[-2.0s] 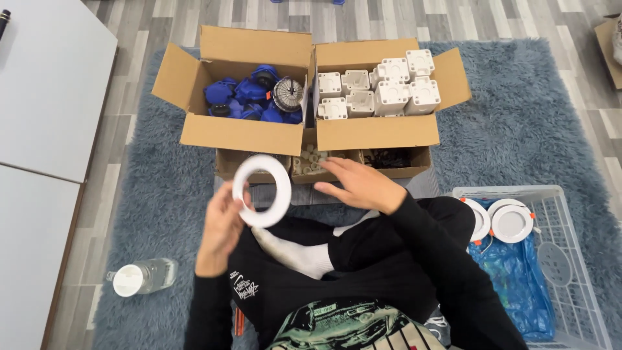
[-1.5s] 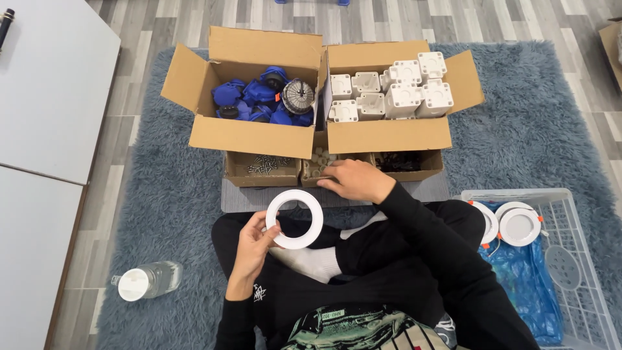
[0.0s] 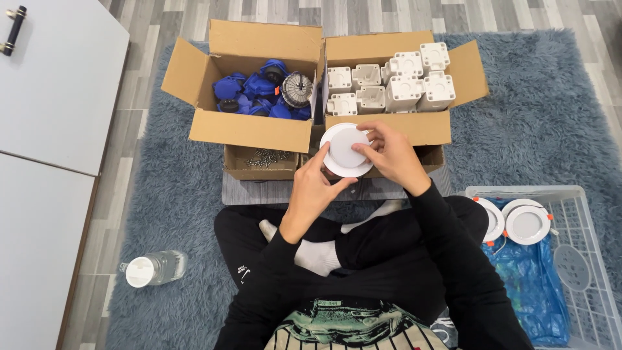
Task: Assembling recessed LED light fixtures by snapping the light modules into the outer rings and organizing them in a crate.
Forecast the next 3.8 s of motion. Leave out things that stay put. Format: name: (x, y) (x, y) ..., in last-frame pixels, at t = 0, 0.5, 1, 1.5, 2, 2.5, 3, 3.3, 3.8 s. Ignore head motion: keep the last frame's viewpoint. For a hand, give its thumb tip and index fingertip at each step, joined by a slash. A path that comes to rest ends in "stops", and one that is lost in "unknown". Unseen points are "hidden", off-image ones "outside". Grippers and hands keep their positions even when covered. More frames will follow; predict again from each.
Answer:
right hand: (358, 148)/(361, 129) (359, 143)/(362, 127) (354, 145)/(357, 127) (350, 151)/(355, 137) (354, 151)/(360, 141) (353, 152)/(358, 144) (353, 152)/(351, 137) (353, 152)/(350, 137) (354, 158)/(354, 143)

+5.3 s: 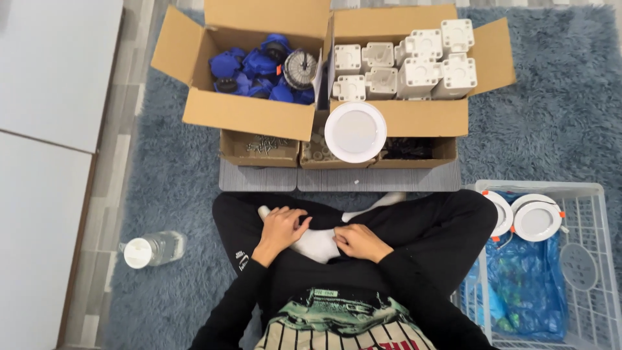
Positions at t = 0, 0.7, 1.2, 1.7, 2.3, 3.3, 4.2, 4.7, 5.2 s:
round grey finned LED module: (300, 69) (300, 70) (294, 65) (270, 125) (331, 217) (343, 209) (358, 124) stops
left hand: (309, 217)/(306, 214) (294, 91)/(291, 56) (296, 86)/(292, 44) (293, 144)/(255, 100) (338, 241)/(330, 199) (338, 225)/(337, 189) (352, 131)/(349, 109) (352, 131)/(346, 111) (361, 153)/(364, 104)
right hand: (339, 242)/(349, 242) (332, 238)/(344, 240) (331, 239)/(343, 242) (331, 239)/(343, 240) (366, 215)/(356, 201) (357, 206)/(359, 188) (366, 128)/(372, 114) stops

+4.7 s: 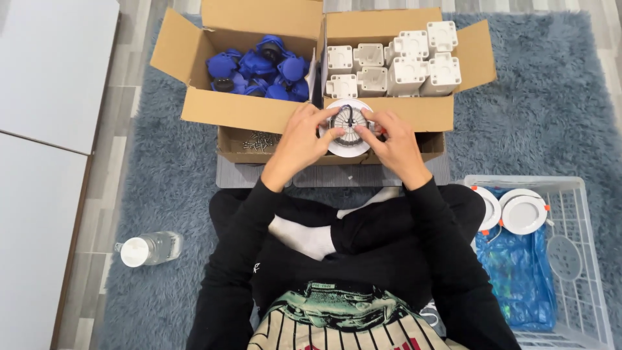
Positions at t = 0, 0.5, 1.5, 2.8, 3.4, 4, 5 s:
white outer ring: (349, 127) (353, 128) (360, 199) (359, 229) (347, 220) (349, 225) (493, 212)
round grey finned LED module: (349, 124) (349, 125) (344, 198) (350, 228) (337, 221) (340, 224) hidden
left hand: (345, 131)/(339, 112) (353, 152)/(356, 105) (357, 225)/(342, 175) (357, 254)/(355, 204) (344, 247)/(339, 197) (346, 247)/(343, 199) (344, 226)/(350, 205)
right hand: (357, 130)/(362, 115) (357, 130)/(362, 116) (342, 240)/(369, 165) (355, 263)/(356, 209) (339, 246)/(339, 198) (356, 250)/(342, 191) (527, 205)/(511, 197)

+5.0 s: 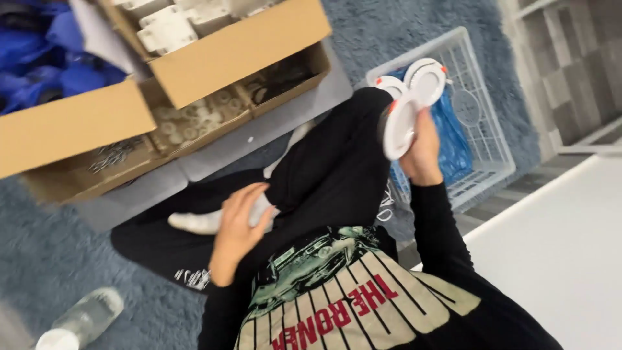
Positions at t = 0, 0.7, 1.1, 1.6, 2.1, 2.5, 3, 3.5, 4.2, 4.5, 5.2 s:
white outer ring: (400, 126) (410, 110) (410, 113) (407, 118) stops
frosted white diffuser disc: (400, 126) (410, 110) (410, 113) (407, 117) stops
blue socket with black core: (73, 31) (73, 31) (73, 31) (73, 31) (73, 31) (123, 54) (87, 119) (222, 201) (238, 174) (237, 172) (242, 163)
left hand: (272, 209)/(267, 187) (252, 211)/(246, 202) (248, 212)/(240, 204) (238, 212)/(232, 195) (128, 84)/(96, 52) (139, 70)/(110, 45) (131, 123)/(70, 99) (250, 196)/(227, 173) (253, 174)/(236, 172) (253, 172)/(235, 169) (258, 174)/(239, 164)
right hand: (426, 106)/(412, 102) (428, 108)/(427, 110) (424, 117)/(422, 118) (417, 114)/(431, 111) (358, 124)/(371, 116) (356, 125)/(368, 117) (360, 111)/(357, 104) (282, 110)/(293, 106) (261, 92)/(293, 105) (263, 98)/(295, 113) (275, 111)/(288, 108)

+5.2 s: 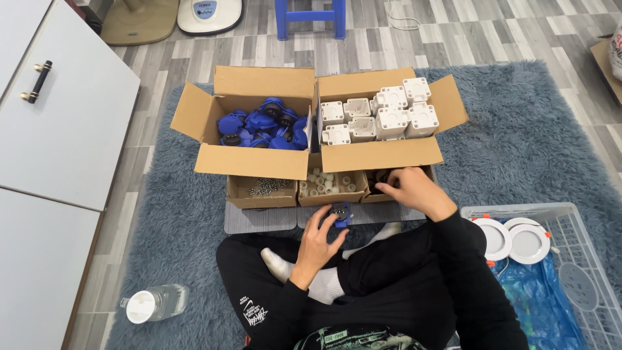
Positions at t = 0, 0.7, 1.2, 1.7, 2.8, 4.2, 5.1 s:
blue socket with black core: (340, 215) (342, 217) (349, 224) (349, 212) (349, 212) (351, 220) (348, 219)
black rubber gasket: (383, 179) (390, 180) (376, 221) (356, 233) (352, 215) (351, 219) (348, 218)
left hand: (346, 230)/(337, 215) (345, 233)/(338, 216) (349, 238)/(342, 219) (349, 236)/(343, 225) (343, 221)/(347, 220) (344, 224)/(346, 225) (354, 236)/(335, 214)
right hand: (381, 186)/(390, 190) (401, 189)/(408, 173) (386, 223)/(384, 207) (369, 236)/(366, 227) (364, 218)/(362, 217) (362, 222)/(359, 220) (363, 222)/(354, 222)

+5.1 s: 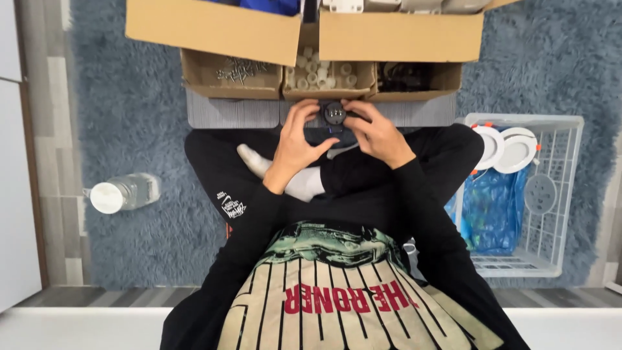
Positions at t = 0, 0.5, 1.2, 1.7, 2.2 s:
blue socket with black core: (334, 116) (333, 115) (333, 139) (324, 154) (316, 150)
black rubber gasket: (334, 114) (333, 114) (336, 137) (327, 152) (320, 149)
white square plastic housing: outside outside outside outside (422, 54)
left hand: (338, 137)/(319, 107) (336, 133)/(317, 104) (338, 157)/(323, 114) (329, 172)/(319, 134) (312, 152)/(311, 133)
right hand: (352, 121)/(341, 121) (348, 125)/(341, 124) outside outside (412, 84)/(429, 37)

